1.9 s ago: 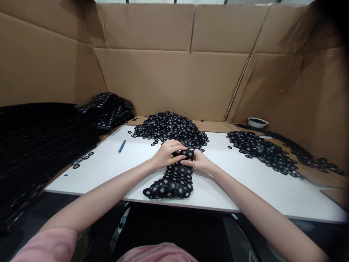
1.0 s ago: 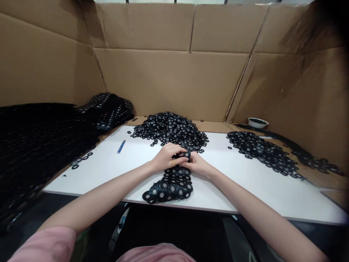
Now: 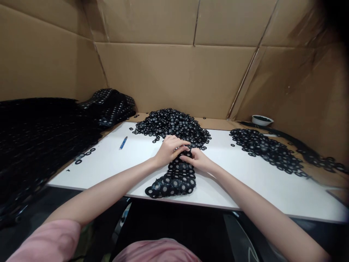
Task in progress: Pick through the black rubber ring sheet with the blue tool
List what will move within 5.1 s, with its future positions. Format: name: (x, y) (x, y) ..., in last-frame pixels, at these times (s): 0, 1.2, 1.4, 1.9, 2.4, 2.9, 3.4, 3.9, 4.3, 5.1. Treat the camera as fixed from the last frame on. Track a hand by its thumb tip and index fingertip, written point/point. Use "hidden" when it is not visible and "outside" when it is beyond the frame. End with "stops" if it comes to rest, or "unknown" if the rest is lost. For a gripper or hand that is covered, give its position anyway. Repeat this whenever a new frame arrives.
black rubber ring sheet: (179, 175) (178, 173) (178, 173) (179, 171) (179, 168) (180, 168) (178, 163) stops
left hand: (187, 149)/(190, 146) (177, 137)/(177, 140) (167, 131)/(168, 135) (171, 134)/(170, 134) (169, 128)/(169, 119) (184, 150)/(184, 142) (182, 147)/(179, 145) (181, 148)/(177, 148) (183, 149)/(181, 143) (183, 150)/(177, 149)
right hand: (180, 157)/(190, 160) (177, 152)/(186, 156) (178, 153)/(188, 157) (183, 151)/(187, 155) (186, 146)/(185, 147) (188, 144)/(187, 146) (186, 147)/(187, 150) (184, 151)/(188, 152) (185, 149)/(187, 149) (184, 152)/(189, 152)

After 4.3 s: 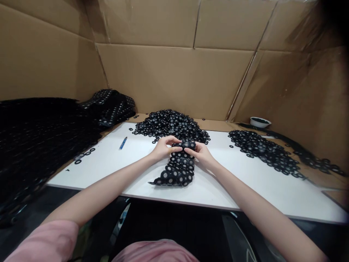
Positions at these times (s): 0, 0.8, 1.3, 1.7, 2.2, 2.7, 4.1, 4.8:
black rubber ring sheet: (179, 166) (178, 166) (179, 166) (179, 168) (180, 168) (180, 169) (179, 171) (183, 174)
left hand: (183, 149)/(181, 144) (183, 151)/(177, 149) (183, 149)/(181, 144) (183, 147)/(183, 146) (181, 144)/(177, 146) (168, 133)/(166, 135) (186, 150)/(190, 142) (186, 148)/(185, 155)
right hand: (185, 150)/(186, 150) (184, 152)/(188, 153) (184, 153)/(185, 151) (182, 155)/(180, 151) (182, 156)/(182, 152) (181, 156)/(185, 153) (182, 155)/(180, 152) (181, 157)/(191, 157)

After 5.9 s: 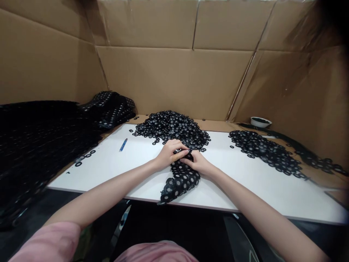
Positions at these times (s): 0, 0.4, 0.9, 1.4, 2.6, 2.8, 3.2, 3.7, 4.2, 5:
black rubber ring sheet: (183, 177) (182, 178) (182, 178) (181, 174) (183, 170) (184, 169) (184, 169) (183, 169) (184, 171) (179, 166)
left hand: (188, 152)/(188, 152) (189, 154)/(187, 153) (188, 150)/(183, 156) (182, 141)/(181, 147) (170, 133)/(171, 130) (171, 134)/(173, 130) (183, 148)/(186, 141) (186, 152)/(184, 145) (184, 151)/(182, 145) (183, 150)/(182, 148)
right hand: (181, 160)/(187, 162) (180, 160)/(184, 164) (179, 160)/(185, 164) (178, 158)/(185, 161) (184, 152)/(186, 155) (185, 151)/(187, 153) (186, 149)/(186, 150) (186, 149)/(187, 153) (185, 151)/(188, 155) (185, 152)/(192, 156)

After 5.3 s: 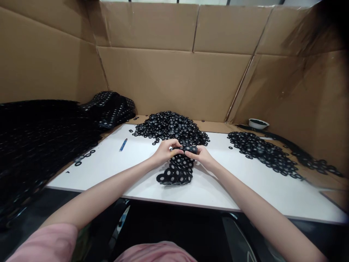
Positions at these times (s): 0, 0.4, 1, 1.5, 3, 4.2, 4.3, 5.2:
black rubber ring sheet: (179, 167) (180, 169) (177, 167) (178, 168) (176, 167) (178, 167) (179, 167) (189, 172)
left hand: (184, 151)/(181, 150) (184, 151)/(180, 153) (184, 152)/(181, 149) (184, 151)/(181, 151) (184, 152)/(180, 148) (184, 148)/(189, 144) stops
right hand: (185, 154)/(192, 157) (185, 154)/(191, 157) (184, 155)/(190, 156) (184, 154)/(190, 156) (185, 155)/(190, 157) (187, 152)/(185, 150) stops

